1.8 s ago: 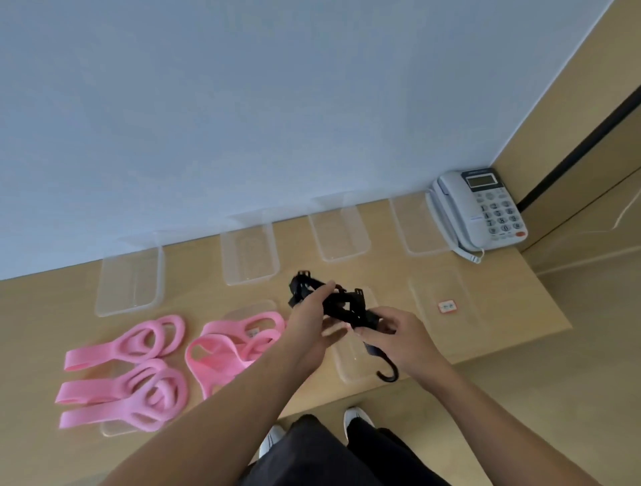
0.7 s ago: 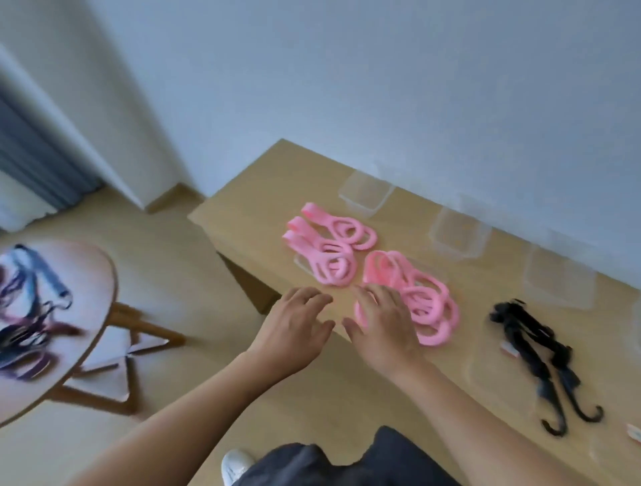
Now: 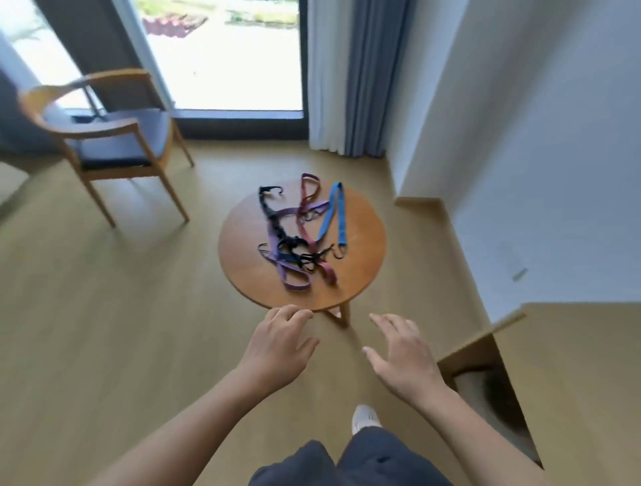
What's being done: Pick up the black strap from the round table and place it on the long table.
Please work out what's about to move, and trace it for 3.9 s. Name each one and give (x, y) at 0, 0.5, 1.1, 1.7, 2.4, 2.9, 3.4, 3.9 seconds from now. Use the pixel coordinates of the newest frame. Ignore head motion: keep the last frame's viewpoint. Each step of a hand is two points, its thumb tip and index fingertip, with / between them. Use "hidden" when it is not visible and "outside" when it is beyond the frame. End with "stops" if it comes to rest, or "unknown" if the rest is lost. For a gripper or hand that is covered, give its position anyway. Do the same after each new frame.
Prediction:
black strap with hooks: (280, 233) (280, 233) (286, 228) (326, 164) (360, 200) (440, 307) outside outside
left hand: (317, 335)/(311, 313) (309, 266)/(297, 257) (301, 250)/(281, 227) (315, 142)/(315, 142) (389, 95)/(376, 120) (434, 242)/(428, 235) outside unknown
right hand: (365, 344)/(372, 311) (324, 267)/(323, 251) (311, 221)/(307, 223) (367, 131)/(363, 133) (343, 196)/(340, 198) (446, 315)/(454, 318) outside unknown

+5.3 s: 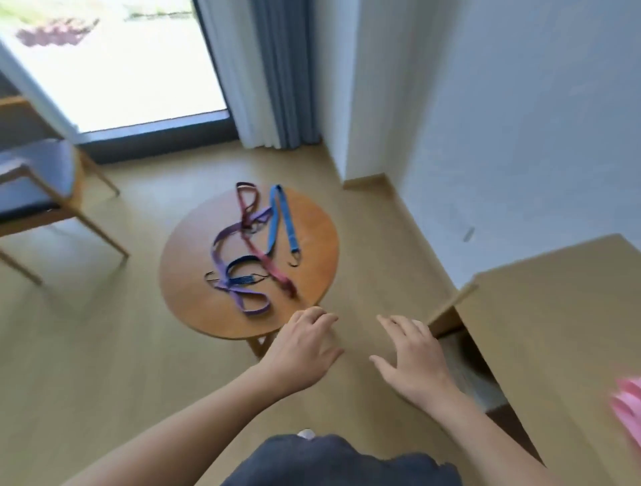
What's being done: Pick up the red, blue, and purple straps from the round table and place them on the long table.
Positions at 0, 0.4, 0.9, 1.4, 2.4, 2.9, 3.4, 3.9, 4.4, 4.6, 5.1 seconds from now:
red striped strap: (248, 233) (248, 233) (239, 222) (242, 188) (202, 141) (155, 130) (192, 200) (208, 201) (166, 212) (162, 223) (202, 230)
left hand: (342, 345)/(335, 311) (252, 287)/(239, 275) (246, 274)/(228, 267) (251, 214)/(241, 192) (180, 102)/(183, 100) (111, 75)/(93, 62) (180, 180)/(207, 194) (217, 183)/(226, 192) (175, 204)/(182, 204) (173, 212)/(177, 222) (216, 238)/(223, 241)
right hand: (370, 353)/(379, 312) (283, 291)/(285, 265) (263, 277)/(265, 272) (258, 204)/(252, 199) (228, 192)/(222, 180) (182, 176)/(178, 177) (189, 181)/(192, 181) (215, 206)/(208, 201) (263, 264)/(262, 258) (269, 259)/(267, 250) (297, 245)/(295, 245)

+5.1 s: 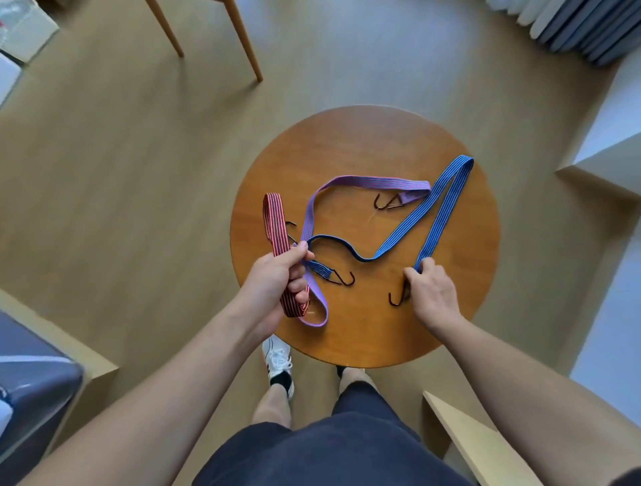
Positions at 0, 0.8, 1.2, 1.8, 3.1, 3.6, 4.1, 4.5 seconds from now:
red striped strap: (282, 251) (284, 282) (294, 260) (344, 416) outside hidden hidden outside
blue striped strap: (421, 218) (422, 242) (387, 289) outside hidden hidden hidden outside
left hand: (308, 243)/(312, 258) (302, 260)/(308, 268) (337, 257)/(340, 245) outside/(419, 461) outside unknown
right hand: (415, 284)/(414, 280) (383, 259)/(379, 259) (378, 231)/(381, 236) outside/(515, 419) unknown

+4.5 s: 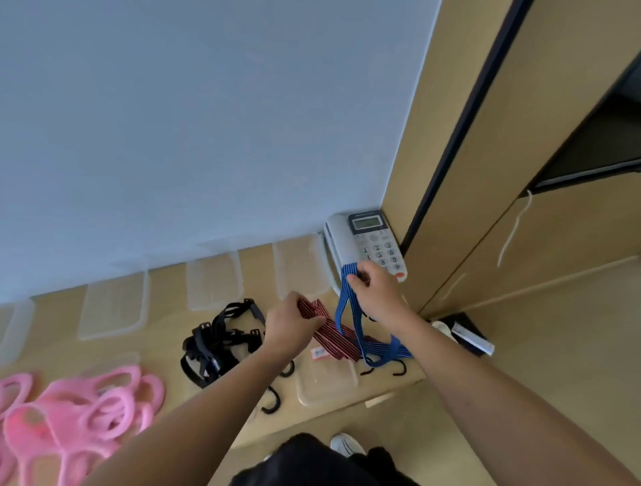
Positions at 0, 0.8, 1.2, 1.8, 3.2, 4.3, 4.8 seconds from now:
red striped strap: (329, 331) (330, 336) (317, 336) stops
blue striped strap: (359, 319) (366, 337) (369, 322) stops
left hand: (322, 316)/(308, 308) (323, 321)/(293, 300) (296, 319)/(271, 300) outside unknown
right hand: (349, 274)/(354, 282) (346, 303)/(350, 289) (319, 303)/(314, 281) outside outside unknown

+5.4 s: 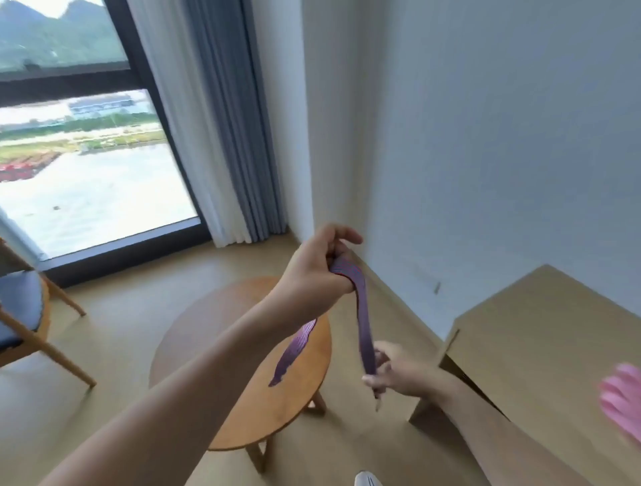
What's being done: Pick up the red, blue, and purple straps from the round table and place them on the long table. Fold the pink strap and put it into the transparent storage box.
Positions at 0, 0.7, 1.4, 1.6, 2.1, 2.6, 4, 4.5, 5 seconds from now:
purple strap: (351, 286) outside hidden hidden hidden hidden hidden hidden hidden
pink strap with loop handles: (623, 413) (623, 413) (623, 413) (623, 413) (623, 413) (623, 413) (623, 413) outside outside
left hand: (350, 282)/(361, 247) (633, 478)/outside unknown
right hand: (363, 380)/(364, 357) outside unknown

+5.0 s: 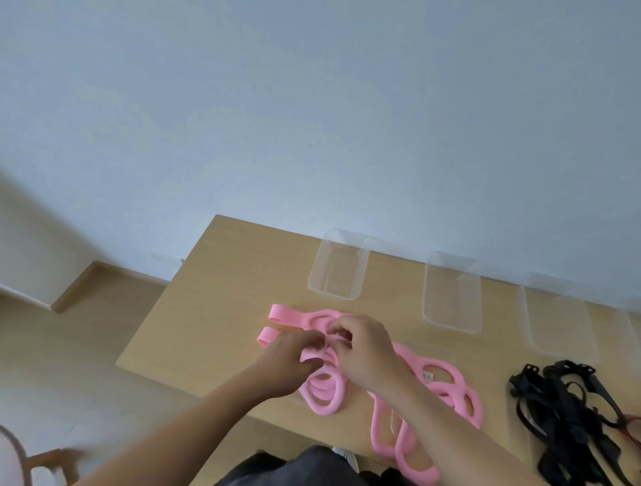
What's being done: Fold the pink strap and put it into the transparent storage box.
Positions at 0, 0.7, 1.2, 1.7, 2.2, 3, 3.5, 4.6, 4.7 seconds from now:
pink strap with loop handles: (322, 376) (328, 255) (320, 242) (313, 261) (304, 271) (316, 287) (309, 292) (322, 285) (324, 285)
left hand: (316, 358)/(323, 351) (335, 206)/(337, 208) (325, 188)/(329, 206) (298, 196)/(324, 216) (302, 214)/(323, 214) (291, 203)/(332, 235) (307, 237)/(320, 248) (319, 251)/(334, 255) (318, 243)/(337, 251)
right hand: (338, 338)/(328, 337) (354, 188)/(343, 190) (350, 146)/(340, 129) (320, 214)/(305, 200) (318, 219)/(309, 202) (331, 233)/(328, 244) (314, 239)/(309, 243) (349, 229)/(339, 219) (350, 227)/(337, 217)

